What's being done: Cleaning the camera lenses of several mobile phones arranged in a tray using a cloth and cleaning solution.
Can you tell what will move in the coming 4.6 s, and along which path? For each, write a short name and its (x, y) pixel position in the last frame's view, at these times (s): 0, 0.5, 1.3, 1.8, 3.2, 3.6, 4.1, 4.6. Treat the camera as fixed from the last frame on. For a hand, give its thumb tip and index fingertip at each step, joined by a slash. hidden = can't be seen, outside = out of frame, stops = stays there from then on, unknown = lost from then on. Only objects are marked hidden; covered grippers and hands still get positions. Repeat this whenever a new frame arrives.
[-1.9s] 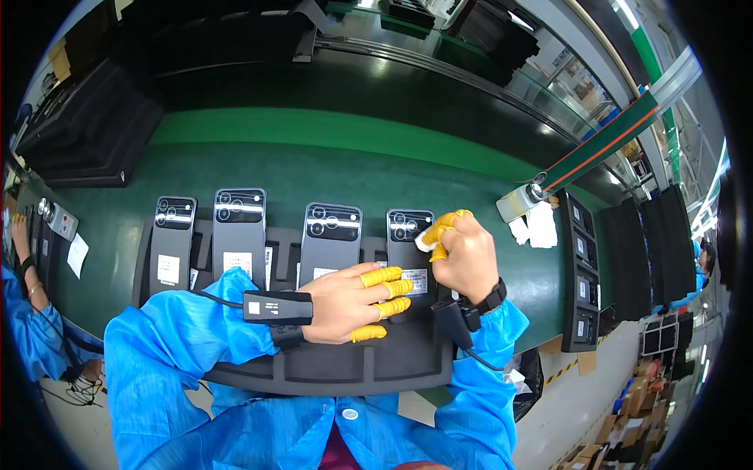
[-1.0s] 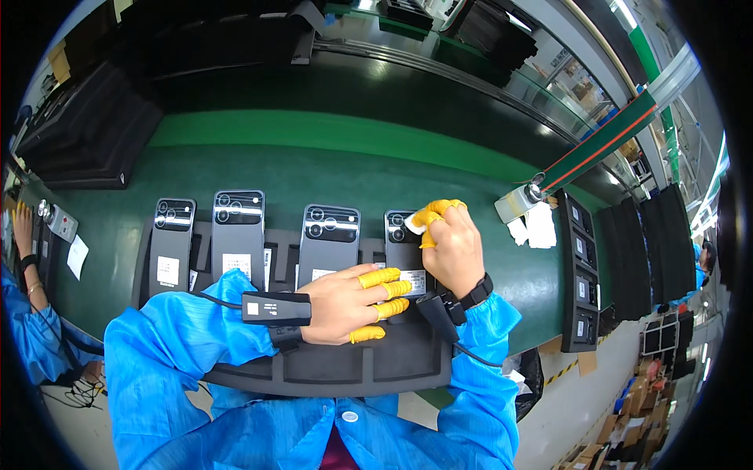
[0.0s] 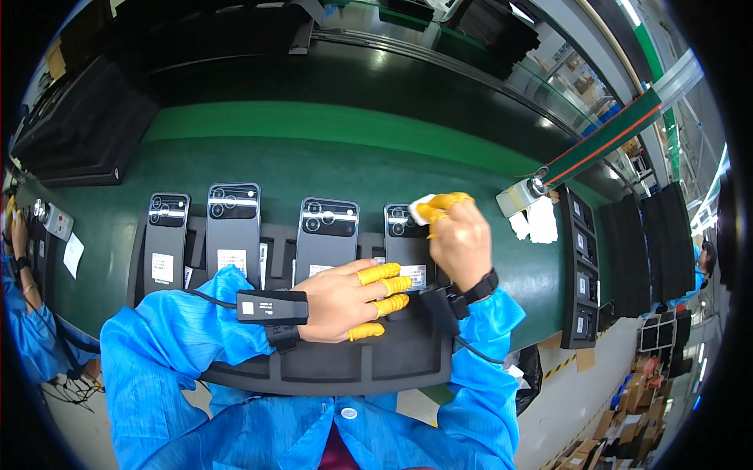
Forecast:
small white cleaning cloth: (420, 209) (421, 211) (434, 240) (453, 229) (461, 226) (449, 215) (438, 212) (452, 213)
right hand: (439, 225)/(431, 215) (435, 230)/(430, 225) (453, 249)/(444, 240) (466, 240)/(460, 230) (471, 234)/(469, 229) (467, 228)/(465, 223) (449, 226)/(441, 213) (466, 225)/(455, 211)

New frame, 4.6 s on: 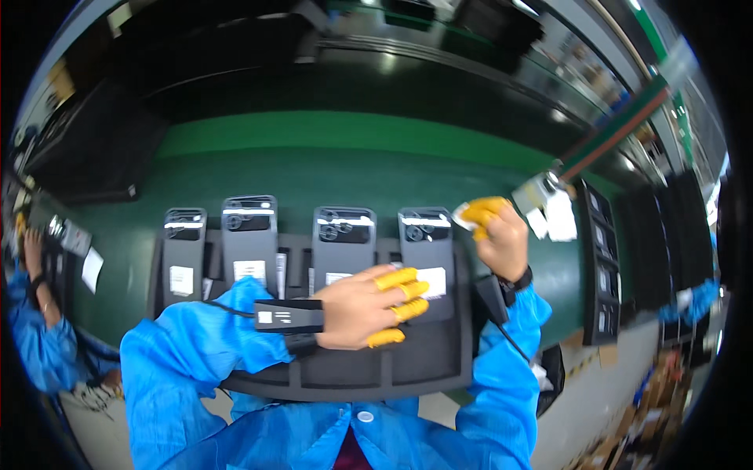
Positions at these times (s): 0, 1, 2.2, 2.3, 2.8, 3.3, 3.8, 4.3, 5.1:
small white cleaning cloth: (465, 216) (439, 213) (471, 203) (467, 204) (453, 210) (452, 208) (449, 212) (440, 214) (440, 209)
right hand: (479, 228)/(467, 215) (461, 224)/(450, 209) (487, 215)/(487, 206) (481, 215)/(480, 207) (473, 223)/(463, 206) (470, 222)/(462, 208) (469, 224)/(464, 211) (460, 226)/(451, 213) (462, 222)/(449, 206)

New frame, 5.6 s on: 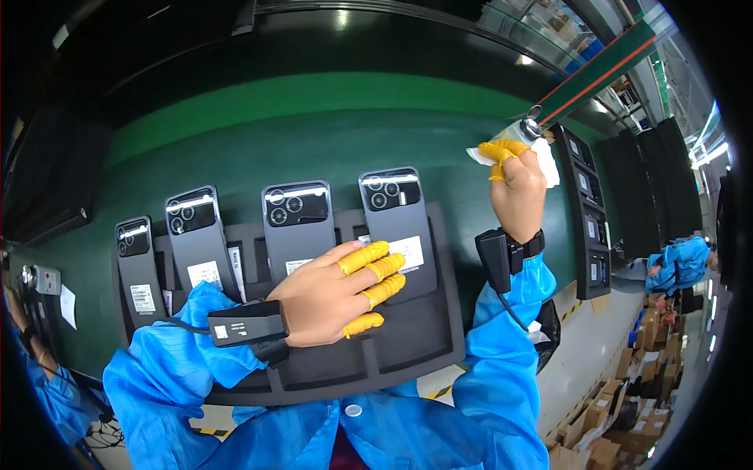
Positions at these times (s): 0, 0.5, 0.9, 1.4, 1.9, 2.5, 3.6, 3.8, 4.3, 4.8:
small white cleaning cloth: (480, 155) (391, 179) (401, 213) (445, 185) (458, 160) (431, 168) (418, 187) (422, 187) (443, 177) (506, 212)
left hand: (377, 321)/(400, 279) (379, 322)/(401, 281) (378, 320)/(401, 281) (378, 319)/(400, 281) (378, 319)/(401, 281) (378, 318)/(400, 278) (358, 317)/(387, 279) (357, 320)/(385, 276) (105, 287)/(97, 250) (130, 309)/(120, 262)
right hand: (497, 168)/(497, 163) (421, 191)/(400, 174) (430, 228)/(414, 212) (465, 202)/(455, 189) (477, 176)/(475, 168) (452, 178)/(446, 168) (438, 198)/(430, 185) (446, 197)/(431, 183) (462, 186)/(450, 174) (526, 228)/(514, 207)

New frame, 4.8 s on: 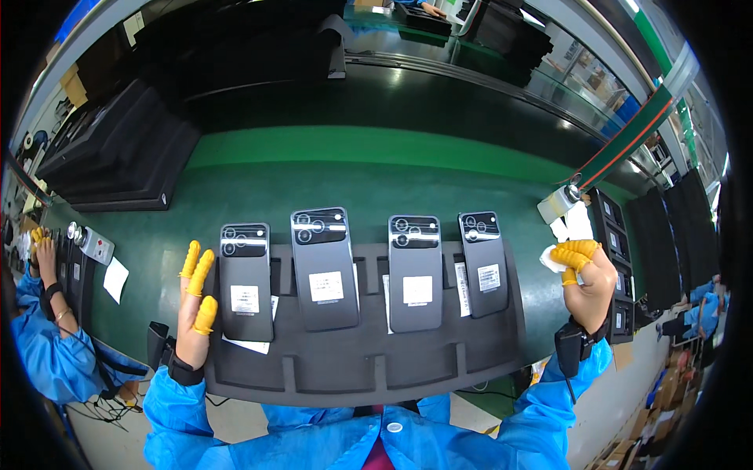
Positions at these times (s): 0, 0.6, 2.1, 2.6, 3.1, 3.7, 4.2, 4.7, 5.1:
small white cleaning cloth: (552, 258) (431, 212) (411, 225) (387, 233) (434, 207) (400, 242) (404, 220) (417, 228) (413, 205)
left hand: (209, 299)/(205, 254) (129, 171)/(128, 138) (394, 364)/(416, 315) (394, 365)/(416, 317) (395, 363)/(418, 315) (388, 360)/(408, 316) (394, 356)/(413, 313) stops
right hand: (565, 272)/(558, 254) (461, 218)/(443, 206) (435, 235)/(422, 225) (406, 251)/(400, 241) (458, 219)/(448, 211) (421, 253)/(411, 244) (422, 236)/(418, 228) (441, 236)/(427, 225) (429, 219)/(426, 213)

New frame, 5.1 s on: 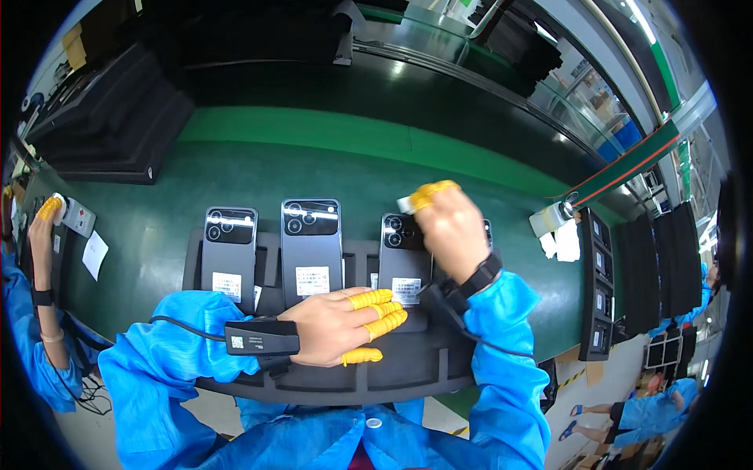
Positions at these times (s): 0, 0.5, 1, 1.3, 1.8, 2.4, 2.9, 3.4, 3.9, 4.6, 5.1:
small white cleaning cloth: (408, 203) (408, 220) (422, 212) (397, 233) (449, 203) (391, 235) (389, 211) (402, 211) (373, 231) (390, 209) (427, 209)
left hand: (379, 357)/(401, 315) (378, 358)/(400, 317) (380, 359)/(403, 317) (379, 360)/(402, 317) (379, 358)/(403, 316) (377, 360)/(399, 318) (370, 358)/(393, 319) (358, 354)/(382, 312) (346, 354)/(376, 310) (352, 352)/(381, 313) (366, 355)/(394, 316)
right hand: (422, 219)/(420, 214) (433, 232)/(421, 220) (449, 227)/(435, 212) (422, 245)/(411, 232) (462, 218)/(455, 209) (415, 250)/(405, 237) (404, 232)/(401, 224) (416, 225)/(411, 216) (387, 245)/(388, 239) (402, 230)/(403, 225) (445, 226)/(434, 211)

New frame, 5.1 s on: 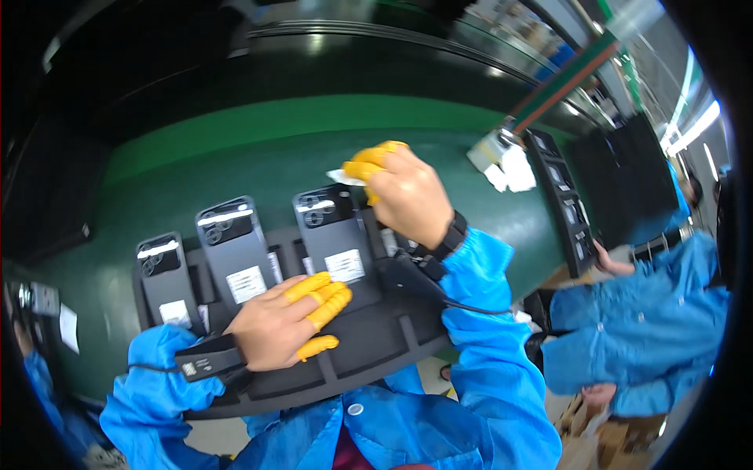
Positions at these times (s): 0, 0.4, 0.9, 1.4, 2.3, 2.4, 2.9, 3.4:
small white cleaning cloth: (345, 176) (322, 216) (345, 168) (329, 195) (327, 198) (329, 199) (313, 196) (314, 198)
left hand: (332, 343)/(345, 296) (338, 348)/(347, 302) (337, 340)/(346, 292) (335, 342)/(344, 299) (334, 341)/(344, 297) (334, 341)/(344, 297) (316, 339)/(331, 293) (318, 338)/(330, 292)
right hand: (370, 188)/(353, 176) (347, 227)/(335, 221) (372, 175)/(357, 165) (356, 200)/(339, 190) (354, 205)/(337, 197) (355, 205)/(338, 197) (332, 203)/(322, 194) (334, 205)/(325, 200)

